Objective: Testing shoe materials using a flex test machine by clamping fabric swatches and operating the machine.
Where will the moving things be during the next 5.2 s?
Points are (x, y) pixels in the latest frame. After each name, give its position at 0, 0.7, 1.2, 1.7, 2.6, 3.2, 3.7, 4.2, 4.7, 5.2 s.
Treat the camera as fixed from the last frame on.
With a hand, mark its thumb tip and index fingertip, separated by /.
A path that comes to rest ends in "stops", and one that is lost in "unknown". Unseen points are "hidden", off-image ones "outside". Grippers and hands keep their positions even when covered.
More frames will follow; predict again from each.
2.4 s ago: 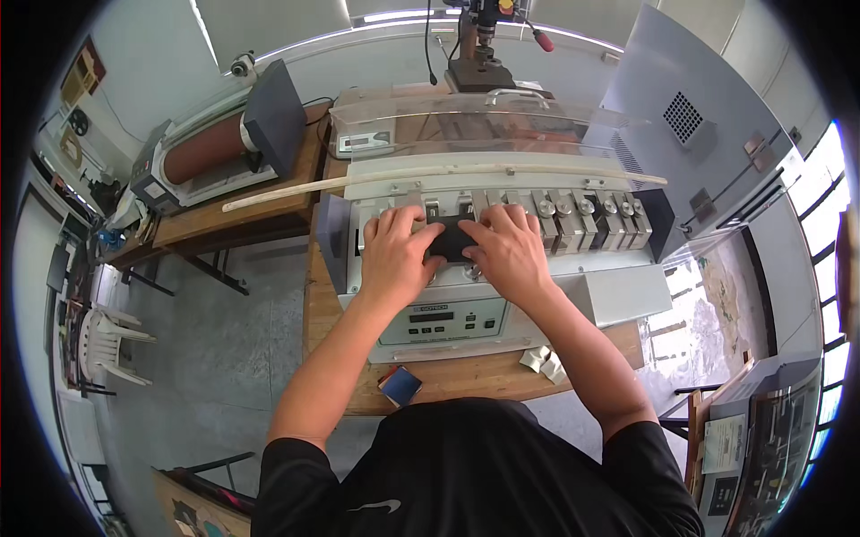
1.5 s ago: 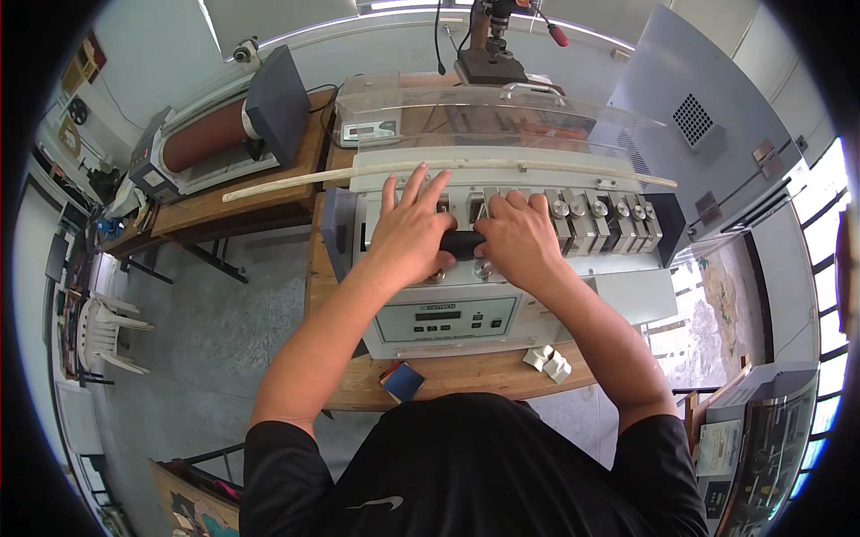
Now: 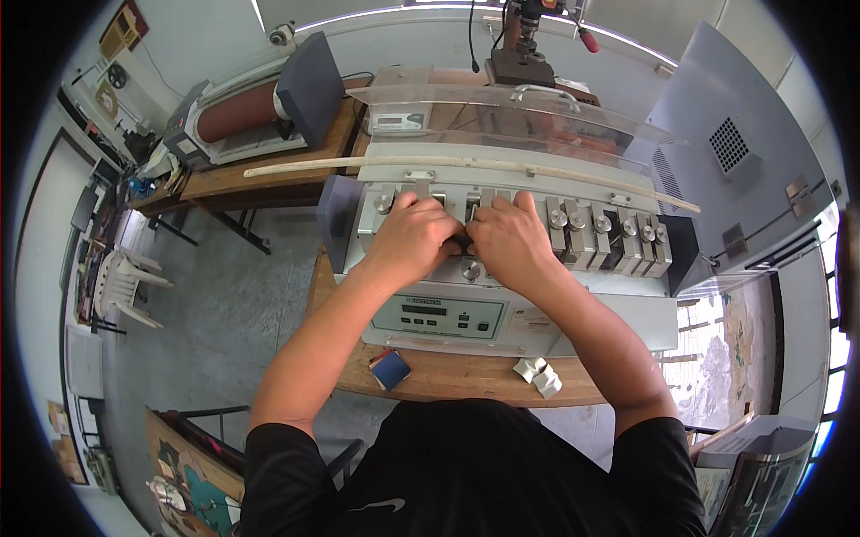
black fabric swatch: (461, 242) (468, 240) (463, 237) (464, 232) (464, 379) (454, 377) (443, 375) stops
blue fabric swatch: (390, 371) (390, 371) (390, 371) (390, 371) (399, 372) (419, 378) (467, 245) (454, 240) (460, 241) (460, 237)
left hand: (449, 250)/(454, 236) (443, 248)/(451, 222) (432, 245)/(448, 218) (434, 240)/(450, 218) (395, 373)/(388, 359) (403, 366)/(400, 359) (438, 230)/(443, 212) (438, 254)/(441, 221) (443, 247)/(452, 209) (449, 223)/(456, 205)
right hand: (477, 249)/(482, 242) (481, 248)/(483, 234) (485, 248)/(485, 232) (484, 243)/(484, 227) (469, 391)/(475, 375) (442, 388)/(452, 347) (493, 242)/(495, 225) (470, 245)/(463, 214) (478, 238)/(485, 217) (486, 246)/(490, 215)

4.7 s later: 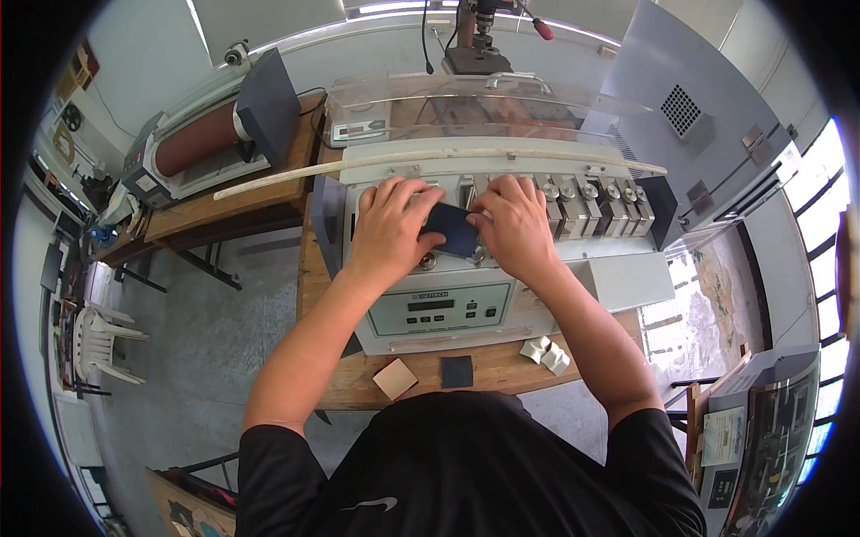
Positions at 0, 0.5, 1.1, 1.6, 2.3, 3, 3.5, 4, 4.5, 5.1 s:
left hand: (436, 239)/(441, 199) (438, 214)/(443, 195) (438, 217)/(441, 198) (433, 245)/(435, 217) (437, 244)/(436, 219) (436, 244)/(432, 220) (432, 241)/(427, 219) (430, 243)/(422, 220) (430, 239)/(429, 215) (430, 239)/(442, 205)
right hand: (470, 224)/(475, 202) (480, 230)/(481, 198) (468, 239)/(464, 206) (470, 238)/(463, 210) (472, 237)/(476, 222) stops

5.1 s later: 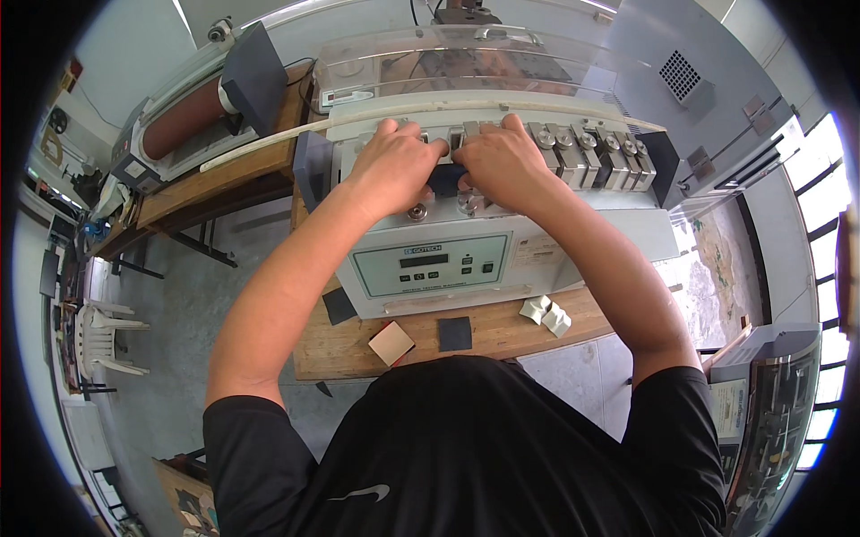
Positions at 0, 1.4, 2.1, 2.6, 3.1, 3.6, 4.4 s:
V-shaped metal clamp insert: hidden hidden (498, 198) (501, 194) (479, 153) (466, 167) hidden
left hand: (424, 193)/(436, 158) (438, 192)/(439, 168) (442, 195)/(438, 166) (444, 194)/(439, 168) (444, 195)/(441, 168) (442, 195)/(440, 165) (434, 196)/(432, 166)
right hand: (470, 185)/(471, 172) (473, 189)/(469, 169) (522, 213)/(515, 186) (524, 206)/(500, 189) (481, 161)/(480, 141) (468, 177)/(467, 159) (468, 180)/(467, 163)

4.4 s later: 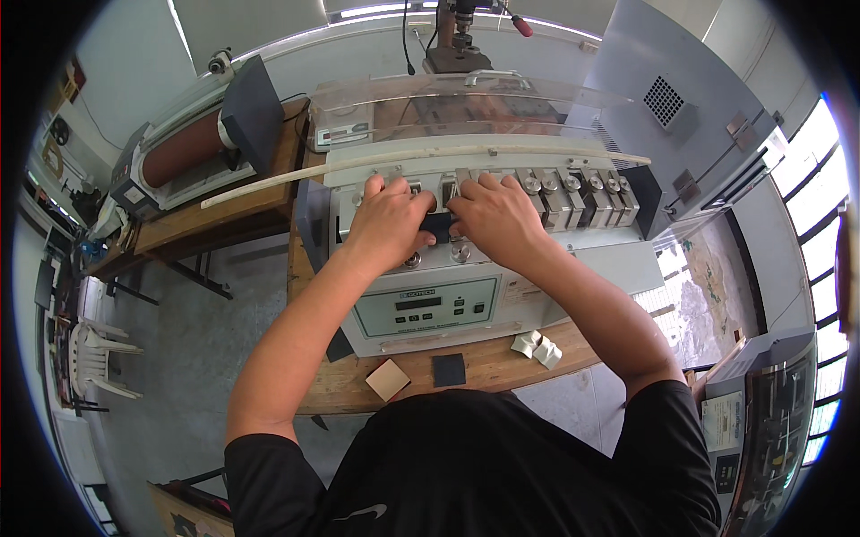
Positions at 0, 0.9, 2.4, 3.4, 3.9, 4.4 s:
blue fabric swatch: (438, 227) (424, 230) (429, 229) (419, 231) (438, 235) (437, 235)
V-shaped metal clamp insert: hidden hidden (487, 225) (416, 225) hidden hidden
left hand: (427, 241)/(424, 212) (420, 246)/(419, 217) (412, 242)/(411, 217) (404, 245)/(413, 213) (422, 239)/(424, 227) (420, 237)/(420, 233)
right hand: (458, 225)/(457, 209) (453, 225)/(450, 220) (483, 236)/(486, 208) (429, 242)/(426, 221) (453, 235)/(455, 222) (453, 233)/(456, 226)

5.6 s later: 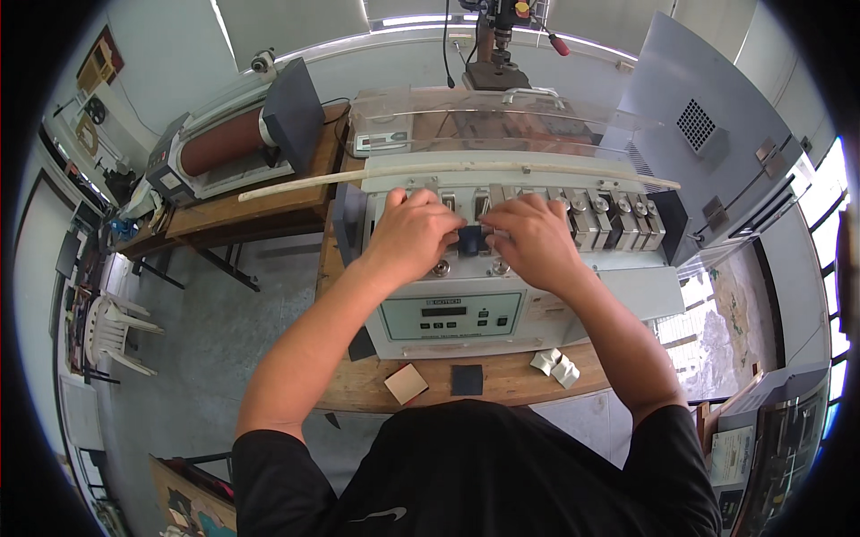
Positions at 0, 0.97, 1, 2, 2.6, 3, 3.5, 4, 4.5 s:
metal clamp top plate: (434, 203) (434, 203) (434, 203) (432, 207) (438, 208) (438, 193) (449, 207) (449, 212) (451, 214)
metal clamp top plate: (496, 195) (496, 195) (496, 195) (502, 208) (502, 208) (494, 195) (488, 207) stops
left hand: (453, 238)/(458, 227) (408, 362)/(407, 352) (409, 369)/(408, 359) (428, 233)/(442, 170) (429, 241)/(449, 178) (437, 230)/(453, 159) (449, 241)/(461, 165) (448, 248)/(460, 174) (450, 252)/(465, 175)
right hand: (496, 241)/(490, 223) (516, 323)/(516, 317) (513, 330)/(513, 325) (508, 236)/(486, 179) (509, 235)/(487, 180) (502, 229)/(487, 171) (496, 238)/(479, 187) (495, 242)/(475, 190) (493, 251)/(474, 184)

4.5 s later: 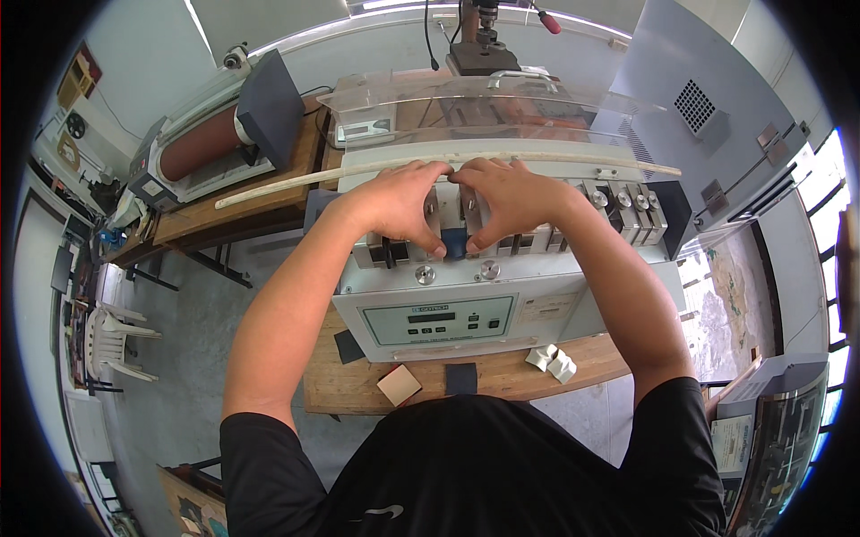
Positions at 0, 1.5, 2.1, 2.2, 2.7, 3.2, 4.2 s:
knurled metal nut: (426, 275) (426, 275) (426, 275) (426, 275) (428, 272) (429, 263) (425, 204)
knurled metal nut: (489, 270) (489, 270) (489, 270) (489, 270) (486, 271) (492, 255) (472, 198)
left hand: (432, 254)/(446, 167) (416, 315)/(408, 299) unknown
right hand: (479, 250)/(456, 177) (512, 287)/(505, 267) (511, 312)/(505, 293) (511, 304)/(507, 285) (502, 292)/(488, 265) (504, 267)/(491, 242) (474, 211)/(477, 191)

